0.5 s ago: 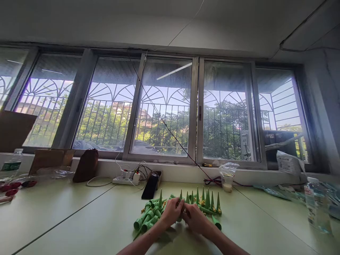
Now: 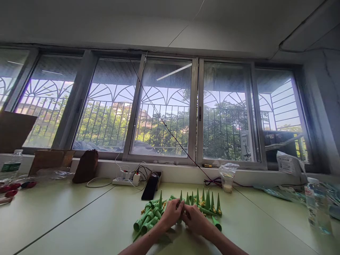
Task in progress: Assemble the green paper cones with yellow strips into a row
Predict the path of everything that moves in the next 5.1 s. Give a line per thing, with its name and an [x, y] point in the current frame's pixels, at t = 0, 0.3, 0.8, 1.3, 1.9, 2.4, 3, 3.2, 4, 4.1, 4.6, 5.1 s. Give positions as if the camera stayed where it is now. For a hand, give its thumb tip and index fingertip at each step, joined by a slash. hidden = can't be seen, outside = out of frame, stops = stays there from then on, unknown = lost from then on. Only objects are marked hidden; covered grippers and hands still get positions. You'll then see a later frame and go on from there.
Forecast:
right hand: [183, 216]/[181, 218] [184, 217]/[182, 219] [184, 218]/[182, 219] [184, 219]/[183, 223] [184, 219]/[183, 223] [185, 218]/[184, 224] [185, 218]/[184, 224] [184, 218]/[183, 224] [182, 220]/[183, 225] [182, 219]/[183, 225] [182, 220]/[185, 226] [183, 223]/[182, 227]

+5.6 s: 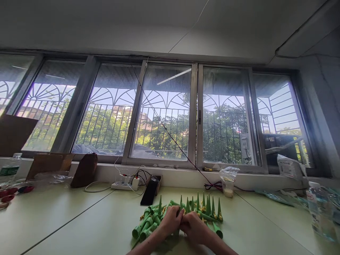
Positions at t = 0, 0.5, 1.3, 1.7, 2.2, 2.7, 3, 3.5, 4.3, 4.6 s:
right hand: [183, 229]/[184, 235] [183, 229]/[182, 236] [183, 230]/[184, 236] [183, 230]/[184, 236] [183, 230]/[183, 236] [183, 230]/[183, 236] [183, 230]/[182, 236] [183, 230]/[182, 236] [181, 228]/[185, 236] [179, 223]/[183, 234]

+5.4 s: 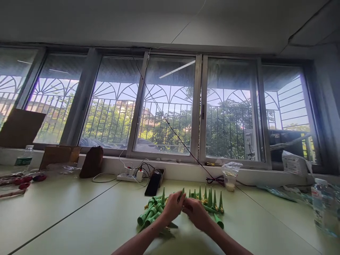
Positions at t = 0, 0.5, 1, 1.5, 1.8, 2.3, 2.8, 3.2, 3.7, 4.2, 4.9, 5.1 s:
green paper cone with yellow trim: [181, 196] [181, 196] [177, 194] [178, 194] [180, 195] [182, 197] [185, 193] stops
left hand: [185, 194]/[182, 203] [185, 193]/[182, 202] [183, 189]/[180, 199] [183, 189]/[181, 199] [185, 191]/[182, 201] [189, 196]/[188, 199] [188, 196]/[187, 196] [189, 198]/[189, 198] [190, 200]/[190, 193] [187, 197]/[188, 199] [186, 197]/[187, 200] [186, 198]/[187, 202]
right hand: [185, 208]/[186, 211] [187, 204]/[185, 211] [185, 206]/[185, 209] [185, 208]/[186, 211] [184, 205]/[188, 213] [188, 199]/[189, 209] [189, 194]/[192, 205] [189, 193]/[192, 204] [190, 194]/[194, 204] [188, 194]/[190, 204] [186, 196]/[191, 205] [186, 197]/[190, 205]

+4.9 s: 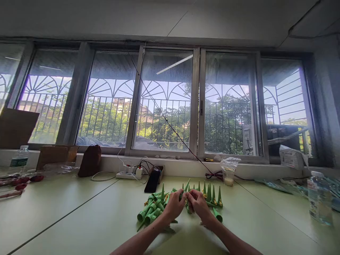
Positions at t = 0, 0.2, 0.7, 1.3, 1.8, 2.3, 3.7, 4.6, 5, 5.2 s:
left hand: [185, 193]/[186, 196] [185, 194]/[186, 197] [186, 193]/[187, 194] [186, 193]/[187, 196] [186, 194]/[188, 195] [185, 191]/[188, 195] [188, 194]/[186, 192] [188, 194]/[187, 191] [185, 189]/[183, 193] [184, 187]/[181, 191]
right hand: [185, 192]/[190, 200] [185, 192]/[189, 201] [185, 192]/[190, 200] [185, 193]/[191, 201] [185, 192]/[190, 201] [183, 194]/[186, 200] [187, 197]/[190, 201] [186, 194]/[190, 202] [194, 185]/[194, 195] [192, 185]/[193, 196]

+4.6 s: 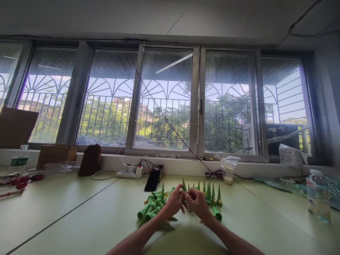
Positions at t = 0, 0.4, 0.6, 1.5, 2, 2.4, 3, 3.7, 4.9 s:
left hand: [187, 193]/[186, 189] [185, 188]/[182, 192] [184, 186]/[181, 190] [182, 197]/[180, 198] [184, 195]/[182, 199] [183, 192]/[182, 196] [182, 197]/[181, 199] [182, 200]/[181, 203] [179, 203]/[181, 205]
right hand: [185, 193]/[190, 201] [193, 184]/[193, 194] [192, 184]/[192, 195] [189, 187]/[190, 198] [192, 187]/[192, 196] [190, 191]/[190, 198] [189, 191]/[190, 199] [185, 197]/[186, 205] [185, 202]/[187, 209]

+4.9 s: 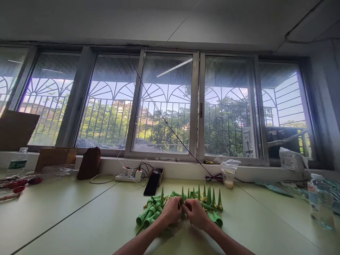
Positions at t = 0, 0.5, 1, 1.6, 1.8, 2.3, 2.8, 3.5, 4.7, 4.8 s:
green paper cone with yellow trim: [183, 197] [183, 197] [183, 197] [183, 196] [183, 196] [181, 192] stops
left hand: [179, 208]/[181, 210] [180, 208]/[181, 210] [180, 208]/[181, 210] [180, 208]/[182, 209] [180, 207]/[182, 208] [183, 196]/[183, 198] [184, 195]/[184, 197] stops
right hand: [185, 206]/[187, 214] [185, 206]/[186, 214] [185, 207]/[187, 214] [184, 206]/[186, 213] [185, 205]/[186, 213] [185, 197]/[185, 203] [186, 195]/[186, 194] [186, 193]/[187, 200] [188, 193]/[189, 204] [188, 193]/[189, 204]

